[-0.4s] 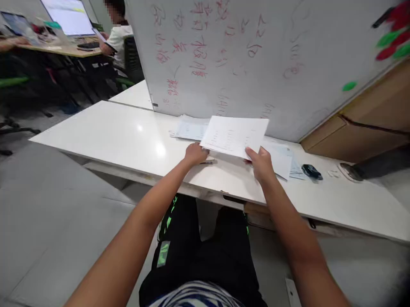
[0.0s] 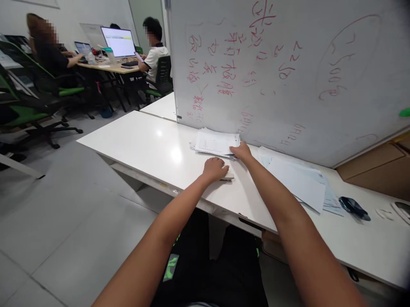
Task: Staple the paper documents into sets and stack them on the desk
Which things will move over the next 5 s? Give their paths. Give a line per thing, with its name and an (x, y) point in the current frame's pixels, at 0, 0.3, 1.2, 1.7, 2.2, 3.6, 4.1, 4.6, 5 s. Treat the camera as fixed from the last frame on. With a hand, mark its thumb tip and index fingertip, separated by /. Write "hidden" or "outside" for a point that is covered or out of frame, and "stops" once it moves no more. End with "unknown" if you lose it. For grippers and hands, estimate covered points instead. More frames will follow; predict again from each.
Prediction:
plain-backed white paper set: (299, 182) (299, 182) (311, 183) (311, 184) (311, 182) (330, 180) (313, 181) (308, 177) (311, 178)
left hand: (228, 165)/(224, 164) (228, 165)/(224, 164) (228, 164)/(225, 165) (228, 164)/(225, 165) (228, 164)/(224, 164) (295, 196)/(294, 186) (293, 188)/(289, 186) (285, 180)/(280, 182) (296, 183)/(287, 183)
right hand: (231, 145)/(235, 143) (244, 152)/(248, 150) (300, 190)/(290, 192) (301, 191)/(292, 195) (305, 192)/(296, 188) (320, 193)/(314, 192) (316, 194)/(307, 186) (300, 192)/(293, 184) (297, 190)/(290, 183)

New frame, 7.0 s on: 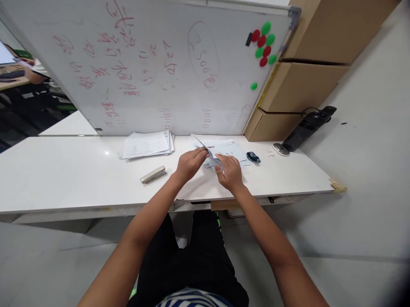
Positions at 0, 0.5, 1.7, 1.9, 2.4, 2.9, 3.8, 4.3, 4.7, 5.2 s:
plain-backed white paper set: (212, 158) (200, 187) (187, 180) (186, 178) (185, 179) (186, 180) (200, 174) (182, 192) (176, 200) (175, 204)
beige stapler: (153, 175) (153, 175) (153, 175) (153, 175) (153, 175) (153, 175) (155, 179) (157, 181) stops
left hand: (207, 156)/(208, 154) (188, 183)/(188, 164) (174, 187)/(174, 181) (173, 185)/(170, 176) (173, 186)/(173, 180) (173, 185)/(174, 182) (156, 185)/(161, 179) (165, 166)/(166, 161) (168, 164)/(166, 159) (168, 164)/(168, 160)
right hand: (216, 165)/(213, 156) (200, 178)/(204, 178) (199, 182)/(200, 173) (199, 181)/(198, 175) (199, 181)/(198, 177) (199, 182)/(198, 178) (206, 183)/(208, 180) (192, 203)/(194, 200) (186, 209)/(188, 206) (186, 212)/(187, 211)

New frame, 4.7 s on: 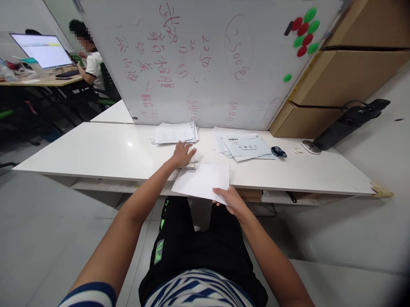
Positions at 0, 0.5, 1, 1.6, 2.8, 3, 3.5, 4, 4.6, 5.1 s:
plain-backed white paper set: (202, 181) (202, 184) (204, 183) (204, 184) (238, 193) (239, 193) (238, 193) (210, 140) (173, 135) (176, 132)
left hand: (195, 150)/(192, 146) (195, 150)/(193, 147) (196, 152)/(192, 148) (197, 153)/(192, 149) (196, 154)/(192, 149) (197, 154)/(192, 150) (194, 148)/(191, 149) (189, 146)/(190, 149) (185, 143)/(190, 154) (187, 144)/(189, 155)
right hand: (212, 189)/(213, 188) (212, 192)/(212, 191) (214, 191)/(214, 191) (214, 191)/(214, 191) (249, 202)/(250, 195) (250, 202)/(250, 193) (249, 202)/(249, 194) (217, 150)/(222, 145) (185, 137)/(189, 132) (208, 142)/(212, 135)

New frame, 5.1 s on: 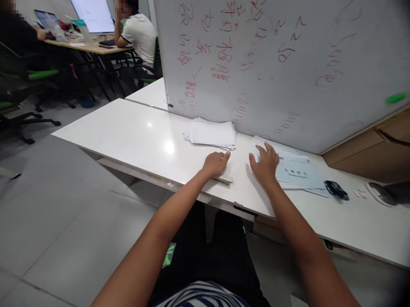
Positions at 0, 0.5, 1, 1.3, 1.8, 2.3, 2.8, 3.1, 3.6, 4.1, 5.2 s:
pale blue PONY report set: (297, 171) (297, 171) (301, 171) (305, 170) (305, 171) (301, 169) (302, 169) (298, 169) (301, 171) (299, 168) (273, 203)
left hand: (229, 152)/(224, 163) (213, 143)/(214, 149) (273, 171)/(271, 168) (280, 175)/(269, 164) (286, 182)/(277, 169) (280, 181)/(274, 172) (276, 182)/(276, 178) (280, 185)/(280, 183) (282, 185)/(282, 177) (278, 181)/(281, 176) (261, 197)/(248, 184)
right hand: (252, 154)/(257, 146) (280, 174)/(291, 170) (281, 174)/(291, 171) (289, 175)/(291, 172) (297, 176)/(301, 173) (280, 178)/(295, 169) (281, 176)/(293, 170) (287, 181)/(289, 171) (292, 186)/(287, 180) (304, 189)/(296, 176) (284, 182)/(288, 171)

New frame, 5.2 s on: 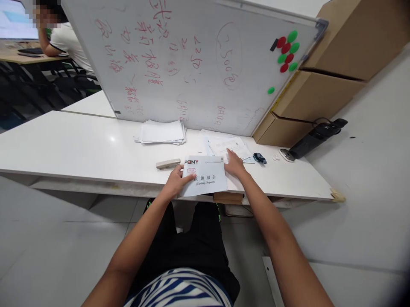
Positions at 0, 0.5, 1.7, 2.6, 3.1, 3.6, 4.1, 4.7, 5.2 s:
pale blue PONY report set: (204, 176) (199, 177) (194, 183) (198, 181) (202, 185) (204, 191) (223, 210) (211, 169) (211, 170)
left hand: (196, 174)/(190, 168) (185, 174)/(181, 171) (179, 184)/(179, 180) (182, 180)/(182, 177) (178, 181)/(184, 179) (183, 190)/(187, 186) (191, 212)/(201, 206) (197, 176)/(196, 168) (192, 171)/(193, 175)
right hand: (223, 162)/(226, 153) (229, 157)/(228, 155) (225, 161)/(225, 163) (233, 154)/(230, 159) (229, 189)/(226, 196) (229, 197)/(227, 204) (236, 201)/(244, 189) (222, 172)/(226, 171) (219, 176)/(222, 172)

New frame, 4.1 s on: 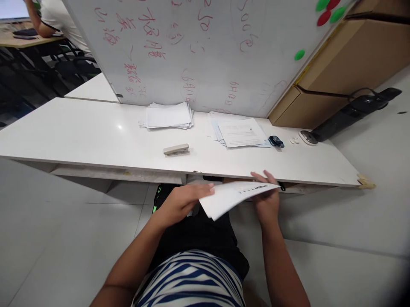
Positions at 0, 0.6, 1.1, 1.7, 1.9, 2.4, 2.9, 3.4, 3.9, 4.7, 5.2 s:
pale blue PONY report set: (236, 196) (222, 153) (221, 155) (226, 157) (216, 154) (207, 156) (202, 155) (202, 154) (201, 154) (238, 161) (236, 171)
left hand: (202, 199)/(212, 192) (207, 161)/(205, 153) (201, 156)/(202, 161) (180, 133)/(178, 127) (183, 133)/(174, 120) (183, 135)/(177, 123) (185, 136)/(181, 126) (185, 137)/(180, 129) (189, 141)/(187, 133) (189, 143)/(184, 134) (190, 145)/(186, 135)
right hand: (250, 186)/(259, 174) (235, 156)/(239, 155) (230, 161)/(234, 156) (235, 165)/(236, 161) (228, 161)/(227, 156) (217, 161)/(217, 157) (212, 161)/(212, 157) (213, 161)/(212, 157) (212, 162)/(212, 159) (247, 173)/(251, 169) (245, 179)/(247, 175)

